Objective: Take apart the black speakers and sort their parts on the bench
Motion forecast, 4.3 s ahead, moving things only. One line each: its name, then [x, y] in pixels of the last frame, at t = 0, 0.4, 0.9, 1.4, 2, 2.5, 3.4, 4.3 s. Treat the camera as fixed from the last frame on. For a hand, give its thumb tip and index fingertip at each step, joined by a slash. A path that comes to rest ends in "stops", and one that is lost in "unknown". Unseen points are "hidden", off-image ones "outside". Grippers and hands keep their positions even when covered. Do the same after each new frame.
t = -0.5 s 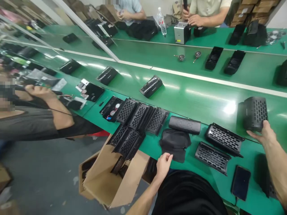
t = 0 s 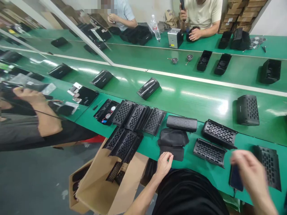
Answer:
black perforated grille panel: [209, 152] [209, 152] [209, 152] [208, 153] [208, 153] [208, 153] [205, 157] [203, 161]
black mesh fabric sheet: [173, 139] [173, 139] [173, 143] [203, 152] [207, 153] [208, 154] [205, 158] [203, 162]
left hand: [172, 155]/[172, 159] [173, 154]/[173, 158] [180, 157]/[180, 161] [185, 145]/[186, 139] [173, 145]/[175, 143] [195, 145]/[194, 143] [192, 145]/[188, 146] [185, 151]/[184, 145]

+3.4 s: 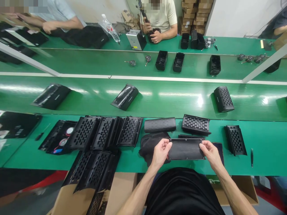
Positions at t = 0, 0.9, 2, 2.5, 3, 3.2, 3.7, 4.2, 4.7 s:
black speaker body: [125, 97] [125, 97] [125, 97] [129, 93] [154, 108] [152, 128] [129, 156] [144, 159] [122, 156]
black perforated grille panel: [187, 149] [184, 154] hidden hidden [135, 139] [150, 138] [145, 140] hidden hidden
black mesh fabric sheet: [187, 150] [184, 155] hidden hidden [140, 139] [155, 137] hidden hidden hidden
left hand: [172, 142]/[170, 145] [165, 151]/[164, 145] unknown
right hand: [199, 143]/[200, 145] [203, 147]/[203, 145] [140, 95]/[144, 99] [130, 90]/[131, 93] [169, 99]/[166, 97] [168, 125]/[173, 94] [165, 142]/[158, 107] [165, 144]/[164, 108] [171, 151]/[197, 113]

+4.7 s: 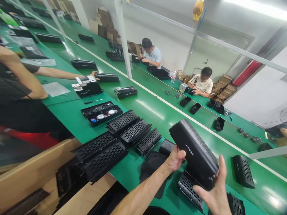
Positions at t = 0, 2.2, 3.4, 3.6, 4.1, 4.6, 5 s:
black speaker body: [194, 153] hidden [208, 182] [202, 188] [197, 201] [195, 202] [200, 199]
black perforated grille panel: hidden hidden hidden hidden [199, 192] [197, 198] [200, 196]
left hand: [187, 154]/[192, 138] [191, 166]/[193, 144] [192, 176]/[189, 153] [186, 173]/[184, 158] [183, 179]/[182, 169] [181, 184]/[179, 169] [185, 191]/[184, 167]

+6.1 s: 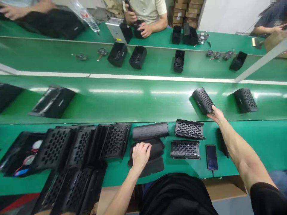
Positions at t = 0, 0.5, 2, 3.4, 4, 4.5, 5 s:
black speaker body: [203, 101] [220, 109] stops
black perforated grille panel: [205, 100] [223, 109] stops
black perforated grille panel: [185, 149] [185, 149] [184, 152] [184, 164] [173, 158] [183, 158] [185, 163]
black mesh fabric sheet: [149, 149] [151, 154] [183, 152] [184, 165] [199, 158] [179, 170] [185, 166]
left hand: [150, 146]/[151, 147] [155, 155]/[153, 160] [173, 146]/[172, 143] [169, 154]/[170, 150] [160, 151]/[163, 148] [171, 155]/[174, 153] [165, 151]/[169, 149]
right hand: [212, 106]/[211, 107] [228, 115]/[227, 117] [194, 148]/[198, 148] [201, 155]/[201, 154] [216, 156]/[217, 161] [180, 163]/[183, 168] [196, 157]/[195, 155]

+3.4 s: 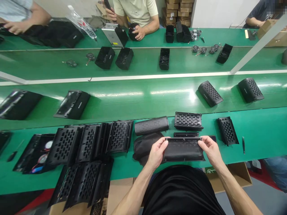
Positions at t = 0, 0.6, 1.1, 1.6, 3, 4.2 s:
black perforated grille panel: [183, 149] [173, 145] [182, 143] [184, 149] [180, 148] [182, 148]
black mesh fabric sheet: [183, 150] [197, 144] [179, 154] [184, 151] [179, 152] [181, 151]
left hand: [168, 141]/[170, 139] [160, 139]/[163, 138] [170, 142]/[174, 141] [165, 139]/[169, 138] [171, 141]/[167, 135] [172, 142]/[174, 144]
right hand: [198, 140]/[200, 141] [212, 139]/[214, 144] [178, 147]/[182, 152] [193, 142]/[193, 142] [190, 143]/[188, 141] [187, 142]/[185, 142]

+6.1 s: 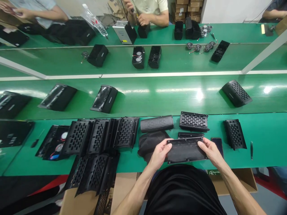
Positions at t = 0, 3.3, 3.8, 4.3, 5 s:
black speaker body: [104, 99] hidden [97, 62] [97, 95] outside
black perforated grille panel: [186, 149] hidden hidden [138, 165] [135, 168]
black mesh fabric sheet: [186, 151] hidden hidden [138, 166] hidden

